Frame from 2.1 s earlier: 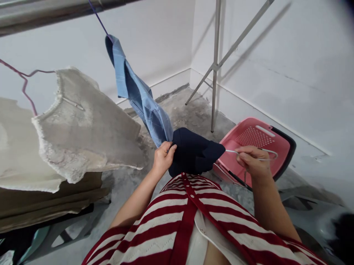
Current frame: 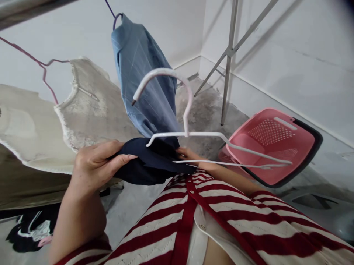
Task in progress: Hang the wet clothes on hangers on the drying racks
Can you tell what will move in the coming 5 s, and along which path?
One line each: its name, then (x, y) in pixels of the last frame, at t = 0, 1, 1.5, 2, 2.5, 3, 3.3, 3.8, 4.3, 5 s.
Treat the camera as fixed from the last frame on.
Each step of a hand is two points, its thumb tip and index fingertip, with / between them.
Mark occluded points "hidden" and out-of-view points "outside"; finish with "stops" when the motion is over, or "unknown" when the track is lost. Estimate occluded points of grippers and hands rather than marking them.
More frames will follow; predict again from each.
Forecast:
navy blazer: (150, 162) (154, 142) (159, 144) (172, 138) (175, 148) (180, 148) (176, 152) (178, 150) (171, 154) (171, 150)
white hanger: hidden (155, 111) (139, 134) (143, 128) (188, 132) (189, 125) (180, 145) (213, 131) (199, 135) (167, 132)
left hand: (134, 155)/(125, 157) (117, 137)/(113, 134) (101, 147)/(98, 143) (116, 146)/(113, 143) (139, 140)/(141, 135) (151, 141)/(143, 133) (140, 153)/(143, 137) (140, 157)/(131, 146) (133, 159)/(130, 148) (128, 150)/(128, 148)

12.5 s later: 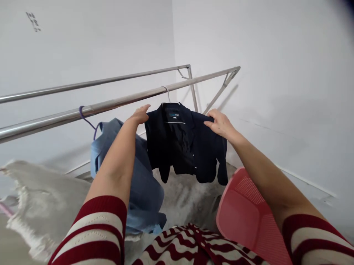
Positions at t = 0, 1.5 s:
navy blazer: (185, 144) (176, 135)
left hand: (148, 118)/(152, 108) (177, 136)/(174, 132)
right hand: (206, 123)/(207, 120) (207, 147)/(206, 144)

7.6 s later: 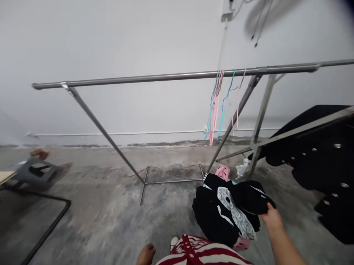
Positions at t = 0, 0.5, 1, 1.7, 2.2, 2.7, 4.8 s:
black top with white lace collar: (227, 213) (227, 213) (227, 213) (223, 206) (238, 200) (196, 194) (134, 167)
small black garment: hidden (261, 197) (262, 194) (249, 205) stops

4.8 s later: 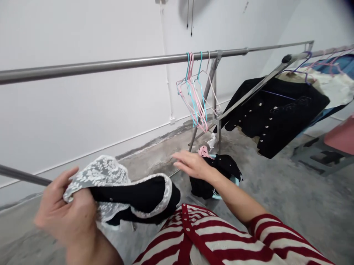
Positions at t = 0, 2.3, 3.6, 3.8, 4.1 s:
black top with white lace collar: (127, 199) (128, 208) (150, 168) (156, 169) (177, 168)
turquoise hanger: (189, 96) (180, 95) (185, 172) (192, 170) (201, 166)
left hand: (85, 183)/(75, 163) (104, 186)/(107, 182) (155, 159)/(160, 153) (173, 171)/(175, 161) (154, 161)/(158, 154)
right hand: (177, 164)/(172, 158) (199, 102)/(197, 100) (173, 169)/(171, 167) (179, 163)/(178, 162) (191, 161)/(190, 158)

